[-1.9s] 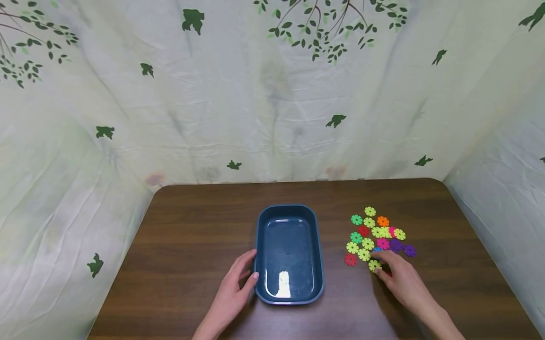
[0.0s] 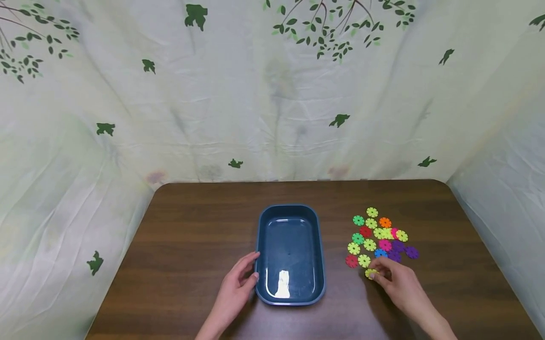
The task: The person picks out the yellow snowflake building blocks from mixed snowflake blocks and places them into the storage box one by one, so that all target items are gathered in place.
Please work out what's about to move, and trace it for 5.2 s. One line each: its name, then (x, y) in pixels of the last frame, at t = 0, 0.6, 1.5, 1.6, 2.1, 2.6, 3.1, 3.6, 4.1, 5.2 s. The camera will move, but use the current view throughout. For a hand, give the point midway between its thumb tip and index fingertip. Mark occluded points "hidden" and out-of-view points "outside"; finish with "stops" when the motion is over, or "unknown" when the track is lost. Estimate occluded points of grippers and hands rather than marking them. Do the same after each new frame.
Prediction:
yellow snowflake block: (370, 273) (357, 264) (328, 255) (324, 255) (307, 264) (291, 270) (283, 274) (276, 272) (273, 272) (271, 275)
right hand: (362, 273) (349, 265) (321, 254) (318, 255) (301, 262) (285, 269) (274, 273) (267, 270) stops

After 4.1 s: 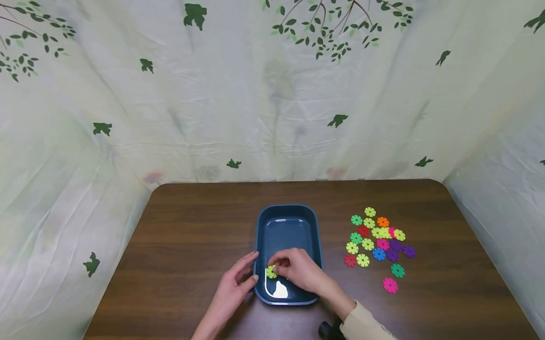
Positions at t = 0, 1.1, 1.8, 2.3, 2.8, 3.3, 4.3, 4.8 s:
right hand: (263, 268) (263, 271) (263, 266) (268, 267) (287, 261) (313, 262) (355, 261) (354, 259)

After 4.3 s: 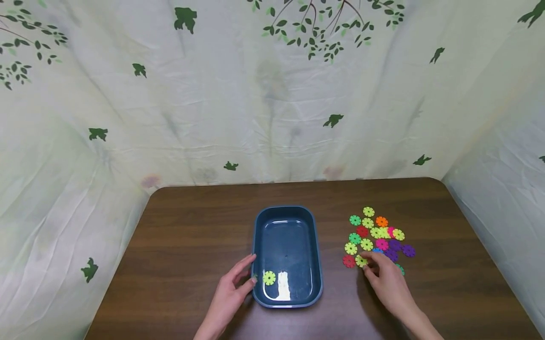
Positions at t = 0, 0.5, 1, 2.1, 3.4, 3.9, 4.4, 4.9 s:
yellow snowflake block: (361, 261) (361, 261) (360, 261) (360, 261) (349, 258) (345, 255) (336, 249) (319, 249)
right hand: (353, 261) (352, 260) (351, 260) (351, 262) (343, 255) (336, 253) (327, 248) (310, 246)

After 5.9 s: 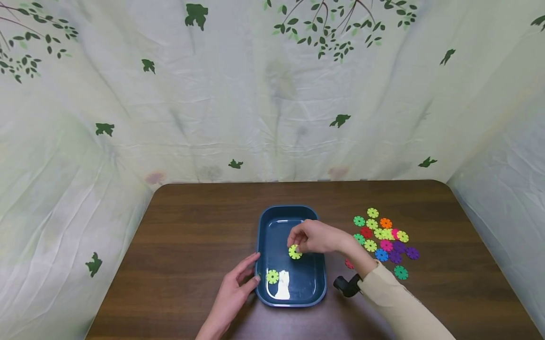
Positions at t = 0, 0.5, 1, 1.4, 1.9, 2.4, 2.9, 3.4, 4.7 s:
yellow snowflake block: (295, 251) (277, 255) (271, 257) (270, 258) (269, 259) (271, 261) stops
right hand: (285, 250) (267, 251) (262, 254) (261, 254) (261, 256) (261, 258) (263, 258) (263, 248) (289, 242)

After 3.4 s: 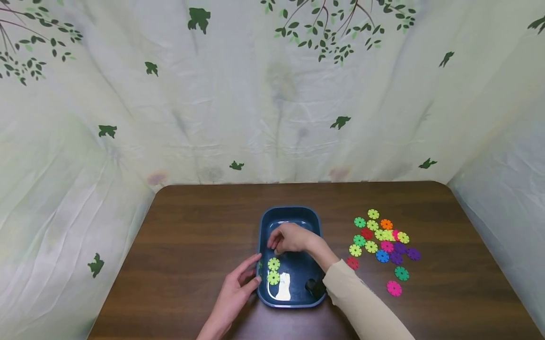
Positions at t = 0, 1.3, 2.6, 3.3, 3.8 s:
right hand: (264, 249) (290, 243) (346, 248) (345, 251) (346, 253)

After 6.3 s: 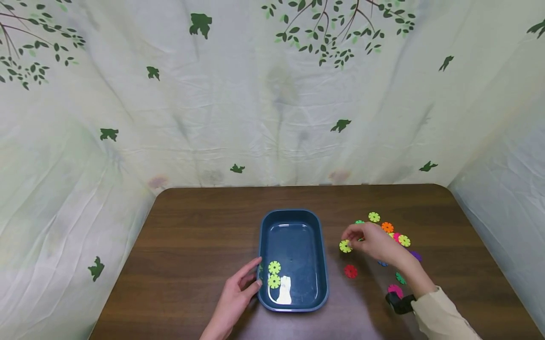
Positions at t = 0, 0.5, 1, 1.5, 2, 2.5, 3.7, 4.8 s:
yellow snowflake block: (346, 246) (334, 235) (315, 232) (300, 233) (289, 235) (277, 244) (274, 253) (275, 255)
right hand: (338, 243) (325, 233) (307, 229) (290, 230) (279, 232) (268, 239) (265, 250) (268, 236)

